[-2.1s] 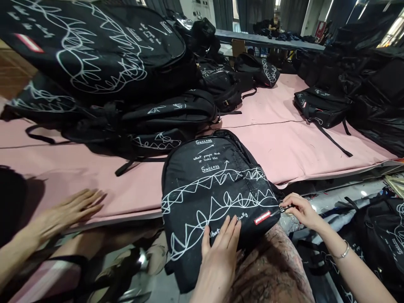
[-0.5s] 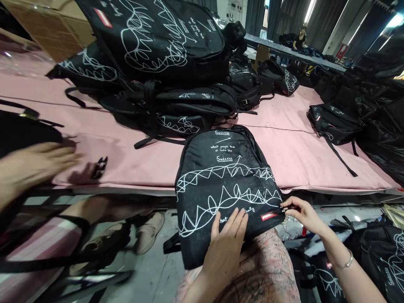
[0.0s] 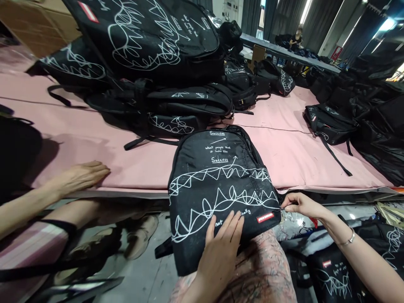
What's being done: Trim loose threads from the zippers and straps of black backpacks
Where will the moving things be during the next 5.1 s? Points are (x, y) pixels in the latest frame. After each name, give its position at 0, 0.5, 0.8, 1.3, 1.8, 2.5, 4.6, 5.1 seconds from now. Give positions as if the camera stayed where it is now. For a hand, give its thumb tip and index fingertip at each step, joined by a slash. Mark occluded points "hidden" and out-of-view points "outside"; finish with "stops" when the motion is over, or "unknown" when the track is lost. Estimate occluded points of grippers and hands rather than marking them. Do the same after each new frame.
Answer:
black backpack with white scribble print: (221, 192) (220, 193) (221, 193) (221, 193) (220, 193) (221, 193) hidden (273, 179)
thread snips with red ribbon: (285, 207) (284, 207) (284, 207) (282, 206) (274, 208) (274, 209) hidden (253, 220)
right hand: (284, 210)/(283, 209) (285, 210)/(284, 208) (282, 210)/(282, 209) (280, 211)/(279, 210) (272, 214)/(271, 212) (271, 214)/(270, 213) unknown

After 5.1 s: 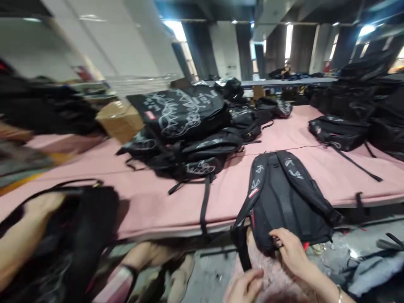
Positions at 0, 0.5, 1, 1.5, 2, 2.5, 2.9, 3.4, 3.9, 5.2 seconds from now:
black backpack with white scribble print: (287, 198) (285, 201) (286, 209) (288, 208) (288, 205) (287, 203) (287, 203) (288, 205) stops
thread snips with red ribbon: (276, 242) (285, 246) (264, 243) (263, 243) (268, 249) (270, 251) (268, 250) (262, 216) (267, 219) (261, 241)
left hand: (263, 281)/(265, 274) (237, 228)/(240, 220) (255, 266)/(248, 251) (248, 252)/(250, 258) (250, 253)/(252, 257) (236, 250)/(245, 249) (238, 249)/(247, 249) (263, 247)/(243, 231) (248, 247)/(249, 239) (250, 247)/(253, 242)
right hand: (282, 243)/(269, 235) (283, 253)/(282, 242) (256, 248)/(261, 256) (264, 245)/(260, 243) (274, 256)/(270, 254) (274, 253)/(273, 256) (272, 252)/(272, 258) (253, 220)/(254, 218) (267, 222)/(265, 217) (263, 238)/(257, 238)

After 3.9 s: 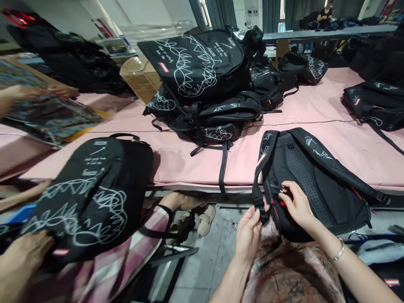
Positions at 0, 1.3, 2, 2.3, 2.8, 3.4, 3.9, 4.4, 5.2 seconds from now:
thread snips with red ribbon: (283, 190) (275, 208) (286, 195) (287, 197) (291, 234) (291, 233) (294, 227) (292, 227) (385, 197)
right hand: (283, 193)/(280, 188) (278, 206)/(271, 205) (283, 193)/(288, 198) (285, 203)/(288, 197) (292, 236)/(285, 233) (291, 233)/(286, 237) (298, 230)/(291, 224) (292, 226)/(288, 229) (371, 197)/(379, 186)

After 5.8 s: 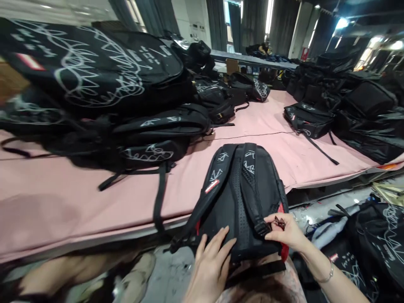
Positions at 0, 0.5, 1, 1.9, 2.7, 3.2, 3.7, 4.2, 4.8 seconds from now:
thread snips with red ribbon: (278, 223) (280, 222) (276, 218) (274, 211) (276, 235) (282, 229) (272, 210) (274, 212) (288, 203)
left hand: (223, 255)/(237, 239) (262, 231)/(266, 219) (251, 215)/(254, 222) (258, 213)/(259, 222) (256, 204)/(252, 216) (251, 203)/(250, 208) (259, 206)/(256, 212) stops
right hand: (265, 238)/(262, 224) (263, 239)/(264, 226) (271, 224)/(269, 212) (272, 215)/(273, 213) (270, 227)/(276, 238) (278, 233)/(277, 217) (279, 213)/(277, 213) (280, 216)/(278, 215) (290, 204)/(286, 201)

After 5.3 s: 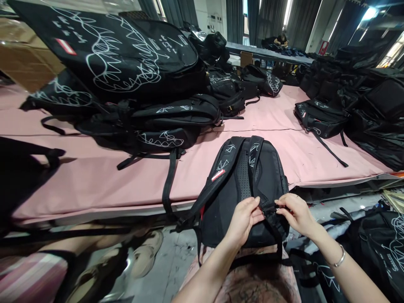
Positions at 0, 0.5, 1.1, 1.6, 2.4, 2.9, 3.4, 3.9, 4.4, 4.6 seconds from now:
left hand: (263, 199)/(257, 205) (263, 198)/(258, 205) (263, 198)/(258, 204) (264, 198)/(258, 205) (261, 198)/(257, 201) (264, 218)/(274, 210) (261, 212)/(263, 218) (261, 208)/(261, 216) (264, 210)/(265, 217) (265, 210)/(267, 217)
right hand: (279, 209)/(275, 207) (280, 211)/(277, 209) (281, 212)/(278, 209) (280, 211)/(276, 207) (270, 221)/(271, 212) (264, 220)/(273, 215) (262, 218)/(269, 217) (279, 211)/(280, 213) (274, 213)/(278, 215) (274, 213)/(278, 216)

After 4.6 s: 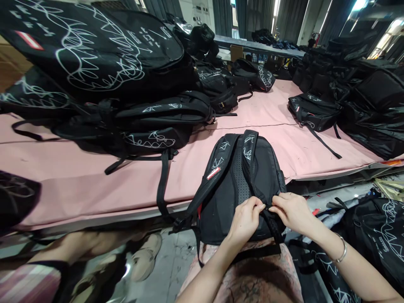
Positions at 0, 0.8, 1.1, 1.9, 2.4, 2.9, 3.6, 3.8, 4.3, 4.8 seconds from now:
thread snips with red ribbon: (271, 205) (279, 219) (281, 204) (267, 208) (274, 210) (281, 216) (277, 200) (277, 205) (280, 211) (280, 215)
left hand: (262, 204)/(264, 211) (258, 191)/(253, 198) (255, 193)/(252, 197) (251, 209)/(255, 211) (258, 204)/(259, 212) (262, 211)/(265, 214) (262, 210)/(261, 212) (258, 210)/(259, 211) (243, 194)/(245, 197) (240, 198)/(246, 199)
right hand: (271, 207)/(275, 210) (276, 217)/(271, 217) (275, 206)/(272, 201) (261, 208)/(262, 210) (269, 210)/(270, 211) (279, 217)/(276, 213) (280, 207)/(277, 202) (269, 213)/(271, 196) (276, 215)/(275, 206) (267, 216)/(273, 224)

